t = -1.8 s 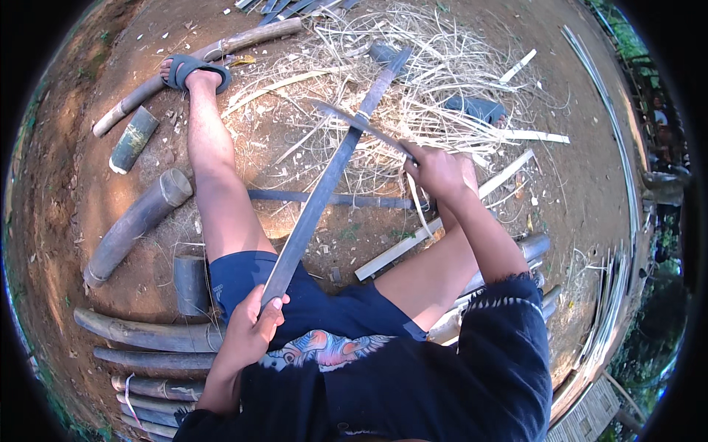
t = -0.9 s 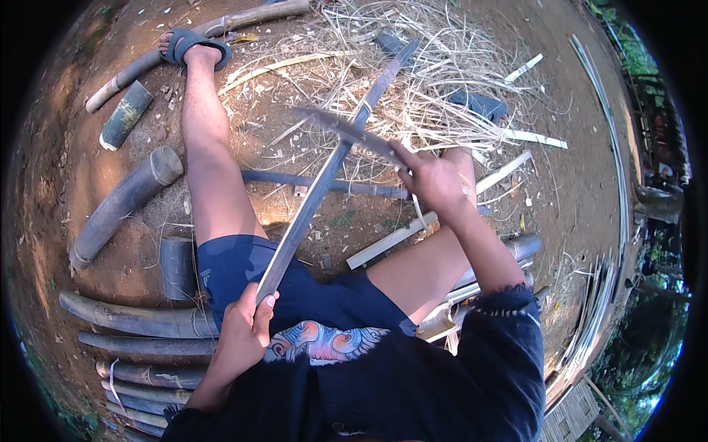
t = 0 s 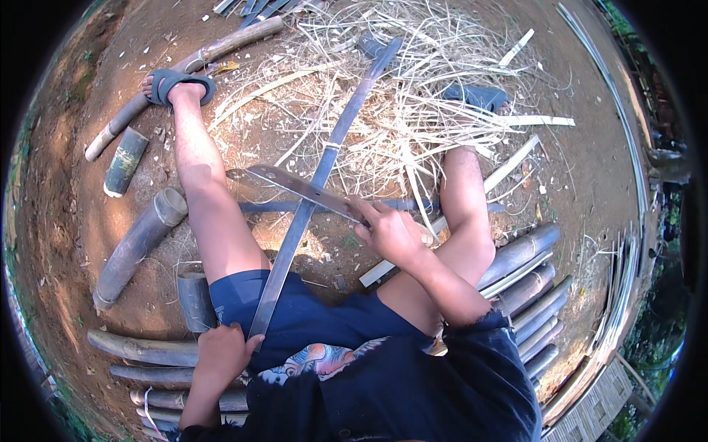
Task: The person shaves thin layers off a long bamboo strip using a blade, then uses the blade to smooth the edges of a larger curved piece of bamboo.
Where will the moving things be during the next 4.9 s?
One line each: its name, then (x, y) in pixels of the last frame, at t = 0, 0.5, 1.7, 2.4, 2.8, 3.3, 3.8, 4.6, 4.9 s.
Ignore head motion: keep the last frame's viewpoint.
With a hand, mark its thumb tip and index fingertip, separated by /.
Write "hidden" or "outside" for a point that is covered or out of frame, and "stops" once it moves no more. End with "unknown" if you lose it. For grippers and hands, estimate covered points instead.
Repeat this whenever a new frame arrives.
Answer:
machete with holes in the blade and a wooden handle: (326, 200) (314, 215) (339, 163) (485, 91) (394, 153) (308, 237) (303, 262) (368, 127) (391, 104)
long bamboo strip, dark outside and pale inside: (315, 188) (309, 199) (293, 220) (284, 201) (289, 213) (298, 225) (306, 238) (298, 225) (295, 221)
left hand: (260, 337)/(233, 339) (312, 223)/(304, 219) (260, 348)/(253, 352) (239, 357)/(233, 357) (275, 291)/(275, 280) (287, 293)/(292, 286) (297, 312)/(301, 299) (265, 341)/(267, 329) (261, 336)/(252, 314)
right hand: (361, 228)/(356, 196) (355, 253)/(340, 216) (382, 184)/(364, 155) (477, 105)/(483, 112) (404, 187)/(405, 173) (354, 258)/(328, 229) (358, 265)/(327, 242) (393, 150)/(391, 137) (397, 122)/(405, 120)

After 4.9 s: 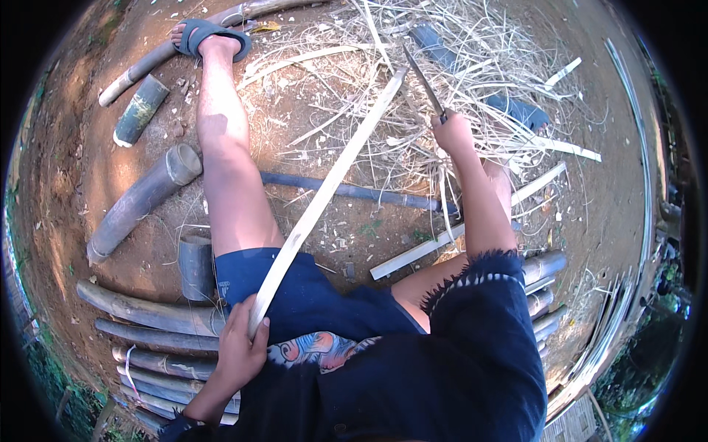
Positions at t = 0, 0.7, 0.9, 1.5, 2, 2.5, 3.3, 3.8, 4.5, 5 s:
machete with holes in the blade and a wooden handle: (433, 97) (364, 200) (363, 212) (358, 154) (385, 137) (425, 143) (368, 174) (337, 214) (408, 132) (480, 112)
long bamboo strip, dark outside and pale inside: (319, 203) (316, 244) (313, 249) (298, 245) (294, 241) (307, 218) (314, 249) (308, 249) (315, 232) (296, 208)
left hand: (265, 320)/(258, 296) (293, 309)/(299, 320) (288, 321)/(293, 331) (259, 330)/(263, 343) (238, 358)/(242, 372) (286, 284)/(290, 297) (300, 290)/(302, 297) (278, 313)/(282, 328) (253, 335)/(258, 353) (256, 295)/(264, 315)
right hand: (436, 118)/(443, 117) (394, 239)/(405, 223) (397, 228)/(407, 218) (387, 179)/(400, 173) (420, 151)/(433, 145) (435, 178)/(445, 182) (393, 208)/(406, 199) (386, 209)/(388, 203) (437, 156)/(446, 147) (478, 138)/(486, 150)

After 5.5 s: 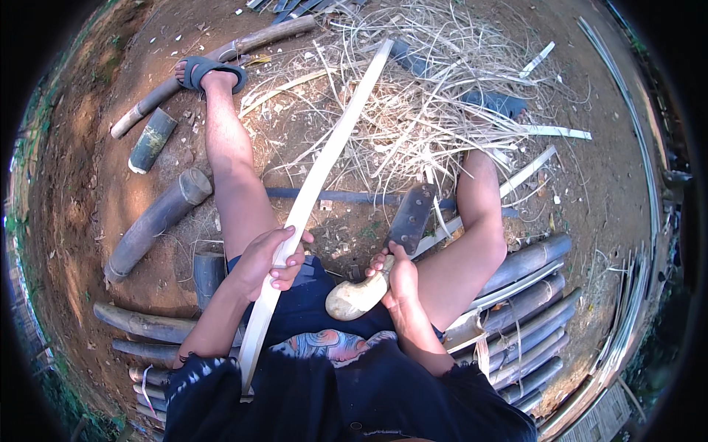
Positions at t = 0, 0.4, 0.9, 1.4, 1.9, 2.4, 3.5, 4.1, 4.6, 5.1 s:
machete with holes in the blade and a wooden handle: (405, 232) (374, 186) (318, 240) (344, 191) (384, 152) (396, 136) (431, 129) (396, 181) stops
long bamboo strip, dark outside and pale inside: (301, 211) (307, 219) (312, 216) (309, 233) (294, 236) (290, 246) (281, 170) (240, 75) (227, 36) (218, 52)
left hand: (292, 229)/(308, 240) (309, 220)/(325, 219) (306, 245)/(314, 254) (312, 251)/(318, 262) (271, 293)/(276, 304) (233, 345)/(242, 357) (231, 272)/(250, 289) (233, 111)/(264, 119) (253, 97)/(261, 83) (211, 107)/(236, 111)
right hand: (392, 242)/(387, 252) (368, 223)/(373, 243) (365, 236)/(373, 220) (376, 215)/(387, 205) (409, 173)/(418, 167) (417, 157)/(427, 151) (430, 154)/(441, 161) (353, 193)/(360, 180) (331, 230)/(312, 221) (348, 249)/(328, 258)

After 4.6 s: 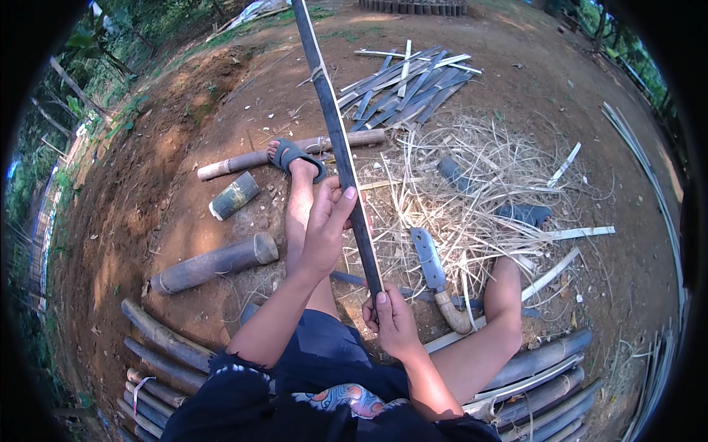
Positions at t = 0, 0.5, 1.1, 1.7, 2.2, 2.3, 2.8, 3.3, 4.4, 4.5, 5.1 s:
machete with holes in the blade and a wooden handle: (434, 274) (434, 274) (434, 274) (434, 274) (457, 256) (452, 258) (362, 320) (398, 262) (451, 223) (452, 226) (442, 271)
long bamboo strip, dark outside and pale inside: (338, 144) (332, 153) (289, 215) (337, 267) (348, 281) (363, 292) (362, 300) (365, 300) (365, 301) (362, 298) (361, 308)
left hand: (351, 189)/(355, 182) (324, 187)/(336, 196) (211, 166)/(221, 146) (325, 289)/(323, 306) (347, 277)/(351, 293) (362, 277)/(367, 294) (361, 286)/(363, 306) (360, 293)/(362, 312) (337, 320)/(335, 339) (334, 320)/(332, 338) (361, 330)/(344, 334)
right hand: (379, 294)/(366, 288) (389, 309)/(372, 315) (453, 327)/(449, 333) (435, 304)/(449, 289) (444, 273)/(453, 280) (440, 288)/(448, 281) (396, 336)/(383, 304) (417, 293)/(405, 267) (456, 240)/(461, 233) (456, 240)/(460, 235) (439, 283)/(441, 285)

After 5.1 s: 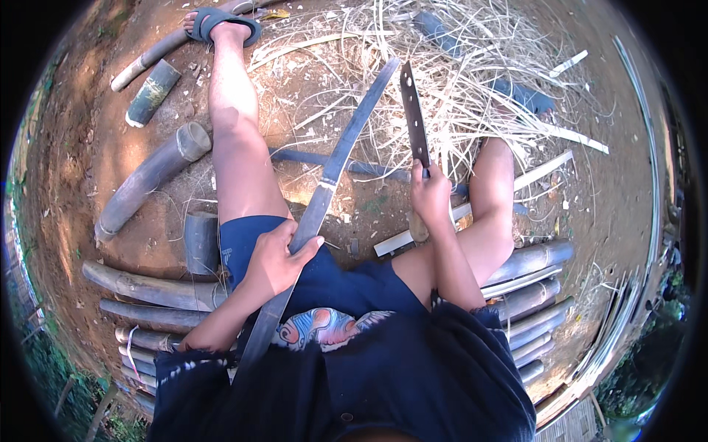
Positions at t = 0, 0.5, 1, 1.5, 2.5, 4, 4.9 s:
machete with holes in the blade and a wooden handle: (419, 146) (418, 143) (422, 145) (422, 140) (416, 148) (443, 130) (357, 206)
long bamboo strip, dark outside and pale inside: (317, 208) (319, 157) (324, 72) (274, 2) (211, 65) (297, 233) (306, 260)
left hand: (320, 239)/(300, 244) (337, 162)/(320, 163) (332, 39)/(331, 53) outside (109, 48)/(145, 12) (304, 238)/(295, 224) (312, 270)/(297, 270)
right hand: (418, 164)/(419, 165) (417, 161)/(418, 167) (417, 158)/(420, 163) (414, 153)/(415, 161) (402, 167)/(404, 173) (428, 169)/(432, 157) (399, 230)/(377, 199)

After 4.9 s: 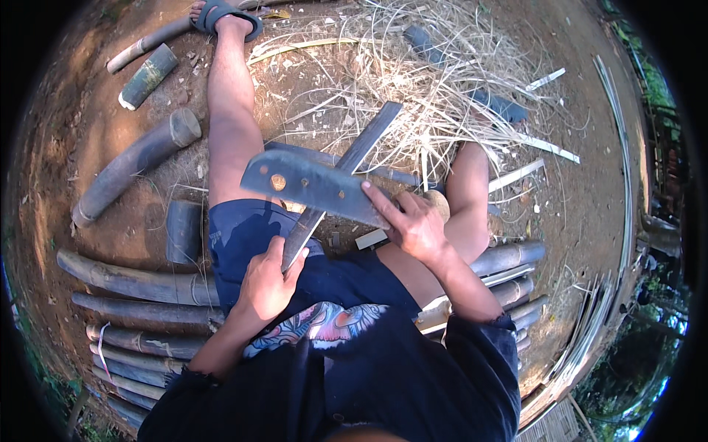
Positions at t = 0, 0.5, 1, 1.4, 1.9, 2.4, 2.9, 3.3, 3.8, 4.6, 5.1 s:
machete with holes in the blade and a wooden handle: (343, 196) (388, 152) (438, 156) (407, 147) (359, 175) (418, 126) (382, 138) stops
long bamboo strip, dark outside and pale inside: (297, 241) (291, 242) (291, 242) (290, 227) (300, 238) (273, 221) (263, 205) (272, 91) outside hidden hidden
left hand: (303, 250)/(287, 251) (298, 256)/(283, 257) (301, 256)/(283, 250) (300, 233)/(301, 220) (300, 255)/(302, 234) (267, 237)/(273, 218) (215, 207)/(252, 195) (266, 123)/(303, 107) (251, 196)/(245, 165) (258, 149)/(250, 125) (254, 144)/(249, 135)
right hand: (386, 216)/(370, 182) (405, 202)/(400, 162) (437, 173)/(442, 144) (410, 197)/(417, 158) (398, 209)/(392, 166) (424, 151)/(430, 143) (391, 155)/(388, 155) (336, 255)/(336, 254) (339, 146)/(327, 161) (467, 262)/(468, 260) (417, 233)/(418, 236)

